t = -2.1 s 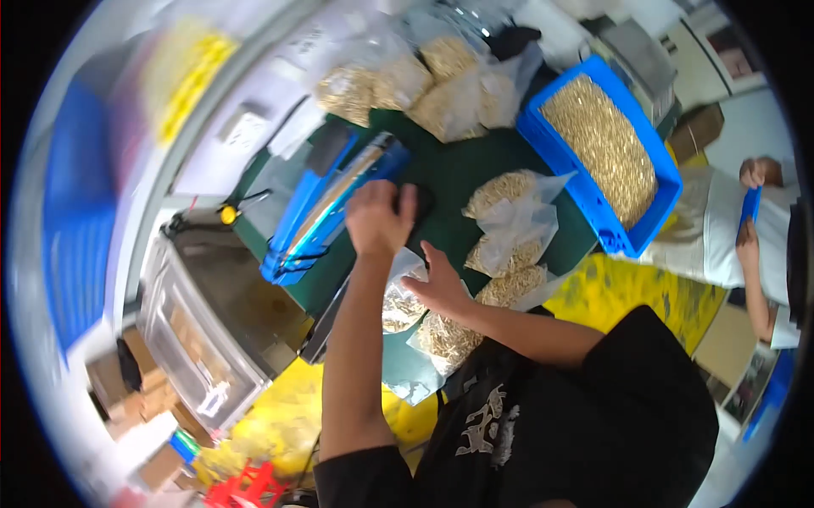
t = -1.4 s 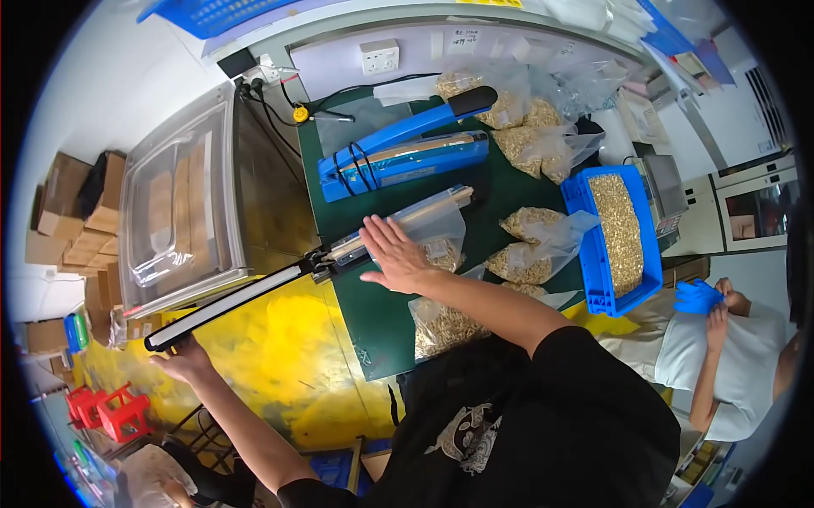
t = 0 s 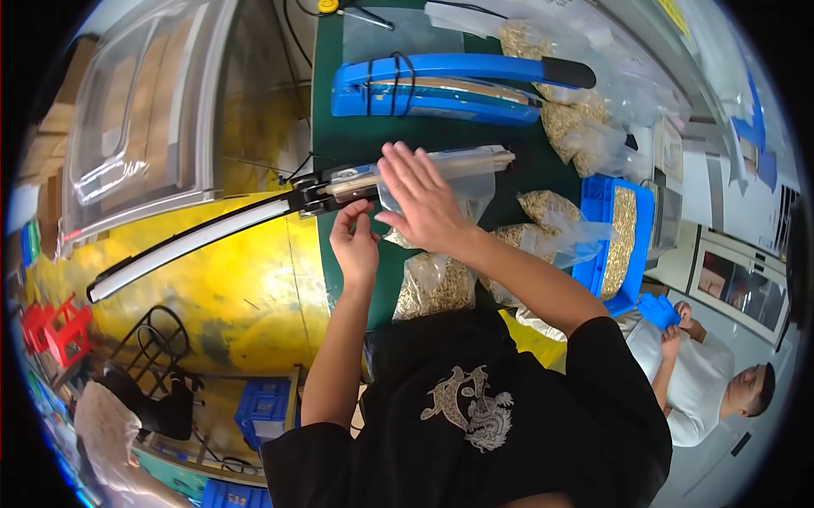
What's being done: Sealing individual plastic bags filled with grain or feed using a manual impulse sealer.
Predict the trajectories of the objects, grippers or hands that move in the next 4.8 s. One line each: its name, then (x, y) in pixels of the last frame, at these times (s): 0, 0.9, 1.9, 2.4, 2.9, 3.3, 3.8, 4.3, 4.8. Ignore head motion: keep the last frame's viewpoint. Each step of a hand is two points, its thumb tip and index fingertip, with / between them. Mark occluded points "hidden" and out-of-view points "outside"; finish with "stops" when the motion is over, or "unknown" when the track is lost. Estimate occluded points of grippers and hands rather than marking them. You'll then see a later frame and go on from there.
clear plastic bag of grain: (445, 203) (437, 210) (450, 208) (420, 193) (425, 183) (574, 161) (569, 179) stops
clear plastic bag of grain: (598, 155) (598, 155) (598, 155) (598, 155) (598, 155) (598, 155) (598, 155) (592, 148) (654, 167)
left hand: (364, 212)/(366, 203) (382, 188)/(375, 187) (376, 195)/(372, 190) (347, 162)/(350, 165) (369, 167)/(362, 170) (554, 144)/(546, 147) (542, 203)/(548, 185) (445, 269)/(443, 258) (375, 303)/(373, 296)
right hand: (383, 215)/(388, 158) (401, 174)/(397, 175) (402, 209)/(400, 190) (453, 167)/(453, 161) (466, 162)/(464, 171) (609, 175)/(597, 176) (613, 151)/(609, 168) (604, 148)/(605, 153) (691, 144)/(688, 163)

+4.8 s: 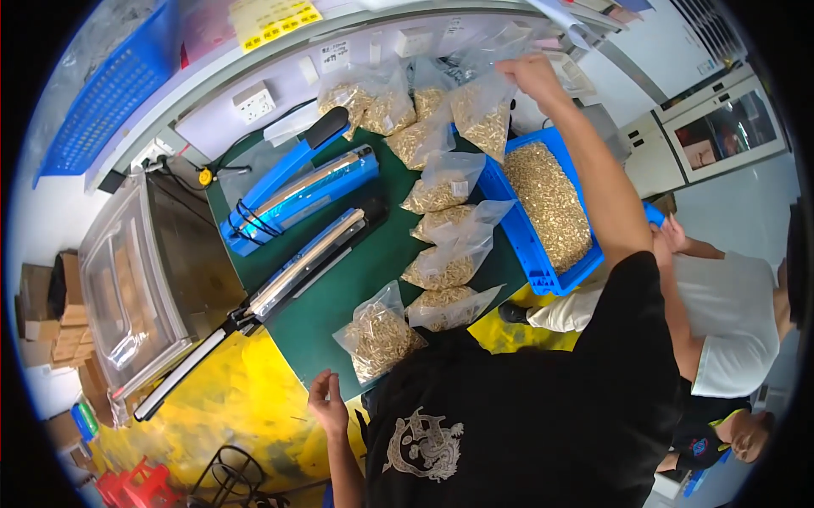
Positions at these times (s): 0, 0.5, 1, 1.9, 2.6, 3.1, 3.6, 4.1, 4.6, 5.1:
clear plastic bag of grain: (483, 114) (405, 240) (334, 308) (340, 303) (341, 323) (344, 320) (338, 307) (336, 302) (333, 294) (332, 287)
left hand: (333, 378)/(329, 373) (339, 327)/(326, 311) (330, 311)/(313, 297) (334, 303)/(332, 298) (326, 309)/(326, 307) (336, 308)/(330, 298) (294, 331)/(299, 326) (288, 324)/(298, 324) (280, 297)/(294, 305) (274, 289)/(289, 296)
right hand: (498, 58)/(513, 76) (413, 181)/(455, 192) (332, 299)/(355, 296) (344, 278)/(364, 276) (327, 304)/(325, 296) (336, 304)/(336, 296) (360, 301)/(340, 286) (351, 278)/(349, 275) (348, 241)/(353, 247) (346, 238)/(352, 246)

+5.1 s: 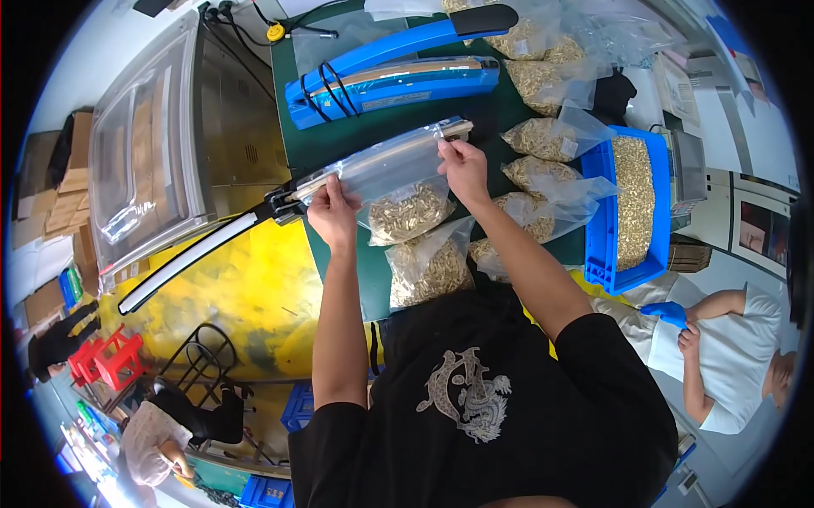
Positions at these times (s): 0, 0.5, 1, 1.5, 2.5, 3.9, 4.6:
black impulse sealer lever arm: (189, 255) (189, 255) (189, 255) (189, 255) (383, 151) (377, 149) (181, 258)
clear plastic bag of grain: (402, 193) (404, 190) (404, 191) (407, 190) (450, 189) (440, 189) (395, 193)
left hand: (331, 176)/(345, 188) (327, 179)/(339, 191) (327, 178)/(343, 195) (205, 271)/(235, 263) (492, 90)/(454, 105) (496, 107)/(472, 105) (102, 320)/(101, 297)
right hand: (437, 146)/(438, 156) (445, 143)/(442, 147) (443, 144)/(439, 152) (438, 146)/(434, 153) (426, 149)/(423, 159) (418, 188)/(429, 177) (327, 222)/(323, 172)

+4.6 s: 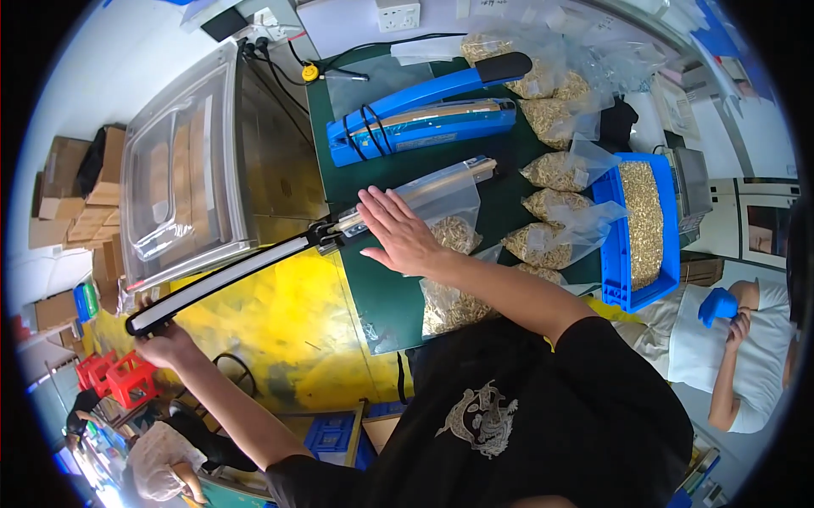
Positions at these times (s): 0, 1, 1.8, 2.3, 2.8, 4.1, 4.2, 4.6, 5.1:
clear plastic bag of grain: (448, 221) (448, 221) (410, 240) (428, 242) (446, 230) (589, 200) (589, 202) (579, 204) (579, 204)
left hand: (132, 328)/(132, 307) (365, 218)/(367, 183) (394, 266)/(385, 255) (396, 248)/(373, 223) (389, 222)/(390, 234) (542, 195)/(536, 195) (541, 198)/(534, 195) (535, 221)/(523, 205) (461, 281)/(457, 275)
right hand: (365, 252)/(363, 205) (440, 196)/(457, 152) (392, 207)/(389, 201) (405, 230)/(403, 225) (485, 179)/(492, 166) (608, 192)/(604, 197) (604, 190)/(601, 194) (603, 124)/(609, 136) (565, 99)/(569, 108)

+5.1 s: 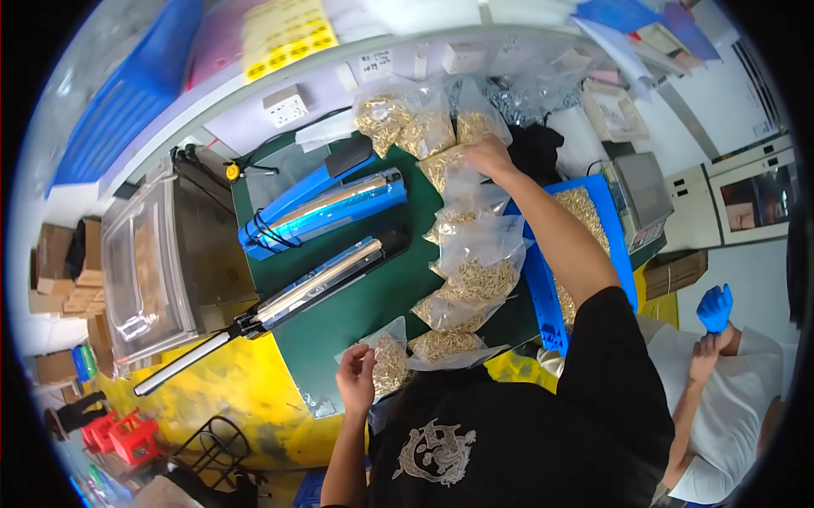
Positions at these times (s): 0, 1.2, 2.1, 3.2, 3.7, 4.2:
clear plastic bag of grain: (450, 169) (336, 323) (332, 334) (328, 345) (334, 340) (340, 329)
left hand: (371, 354)/(369, 349) (327, 335)/(315, 319) (338, 326)/(335, 315) (333, 326)/(334, 321) (335, 324)/(333, 314) (308, 324)/(315, 319)
right hand: (466, 146)/(475, 153) (342, 326)/(362, 333) (349, 310)/(339, 297) (332, 325)/(328, 321) (335, 322)/(339, 318) (350, 328)/(375, 299)

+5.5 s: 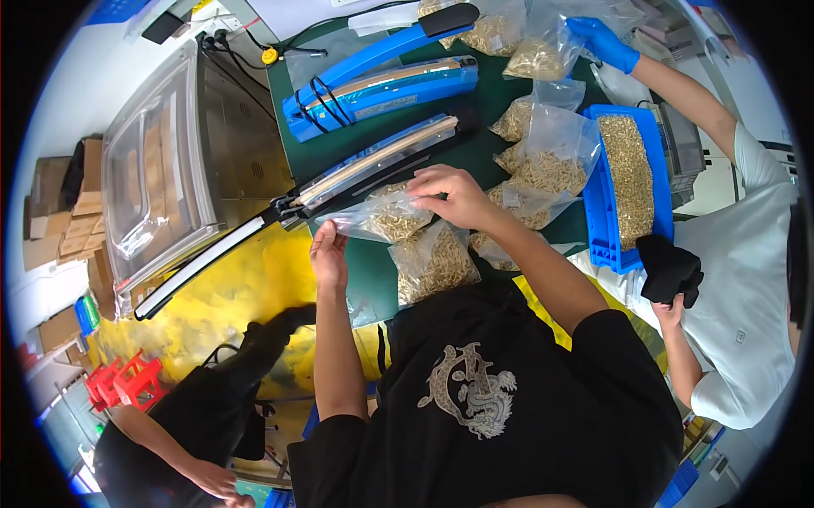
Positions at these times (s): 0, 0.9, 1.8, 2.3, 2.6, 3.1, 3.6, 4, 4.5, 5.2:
black impulse sealer lever arm: (201, 262) (201, 262) (201, 262) (201, 262) (201, 262) (196, 273) (407, 107) (408, 128) (393, 125) (393, 126)
clear plastic bag of grain: (384, 216) (400, 198) (396, 193) (397, 195) (395, 195) (393, 196) (397, 201) (408, 203) stops
left hand: (327, 223)/(334, 219) (338, 185)/(352, 195) (334, 183)/(350, 199) (332, 185)/(344, 200) (316, 200)/(336, 214) (136, 353)/(150, 313) (443, 76)/(415, 95) (473, 99)/(447, 110) (469, 108)/(448, 109) (481, 111)/(458, 103)
right hand: (418, 206)/(414, 195) (430, 145)/(432, 151) (432, 143)/(428, 151) (430, 147)/(426, 153) (430, 145)/(427, 153) (423, 147)/(419, 154) (416, 149)/(412, 159) (413, 162)/(413, 165) (414, 179)/(415, 173) (423, 181)/(430, 183)

